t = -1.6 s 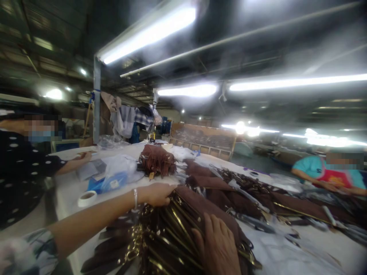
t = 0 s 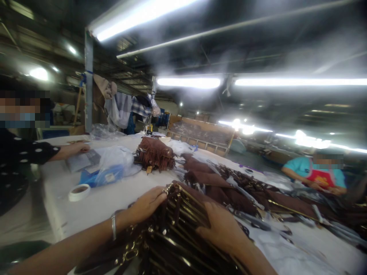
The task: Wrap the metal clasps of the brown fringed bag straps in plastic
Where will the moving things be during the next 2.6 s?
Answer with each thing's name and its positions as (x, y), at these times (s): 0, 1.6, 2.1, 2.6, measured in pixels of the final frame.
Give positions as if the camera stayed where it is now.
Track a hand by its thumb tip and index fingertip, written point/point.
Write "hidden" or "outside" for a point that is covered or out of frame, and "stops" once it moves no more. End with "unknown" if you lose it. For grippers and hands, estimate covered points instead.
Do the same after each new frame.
stack of brown fringed bags with gold edges: (178, 228) (177, 192) (197, 212) (196, 209)

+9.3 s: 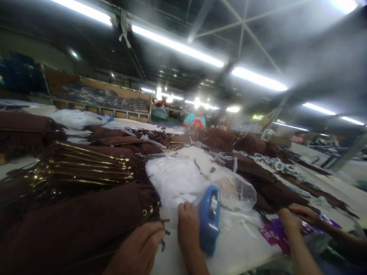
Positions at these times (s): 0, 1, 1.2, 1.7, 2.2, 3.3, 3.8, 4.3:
small clear plastic sleeve: (186, 200) (180, 216) (182, 219) (181, 225) (178, 226) (174, 271) outside outside
left hand: (152, 248)/(166, 234) (173, 202)/(176, 199) (176, 223)/(183, 221) (173, 229)/(181, 225) (172, 229)/(180, 224) (174, 227)/(181, 226) outside outside
right hand: (179, 210)/(180, 207) (188, 232)/(183, 234) (177, 232)/(180, 228) (182, 235)/(185, 230) (216, 193)/(214, 187) outside unknown

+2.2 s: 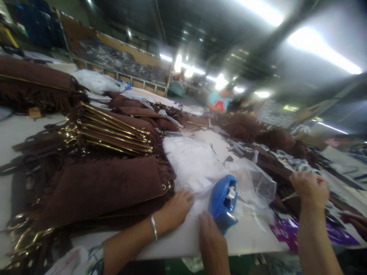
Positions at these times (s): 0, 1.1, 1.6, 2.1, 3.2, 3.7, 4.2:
small clear plastic sleeve: (197, 208) (190, 244) (124, 264) outside outside outside outside
brown bag strap with gold clasp: hidden (23, 246) (23, 246) (23, 246) (3, 267) (6, 272) (7, 272)
left hand: (189, 208)/(197, 205) (191, 207)/(198, 207) outside/(113, 274) outside outside outside outside
right hand: (247, 188)/(244, 181) (200, 259)/(194, 257) unknown

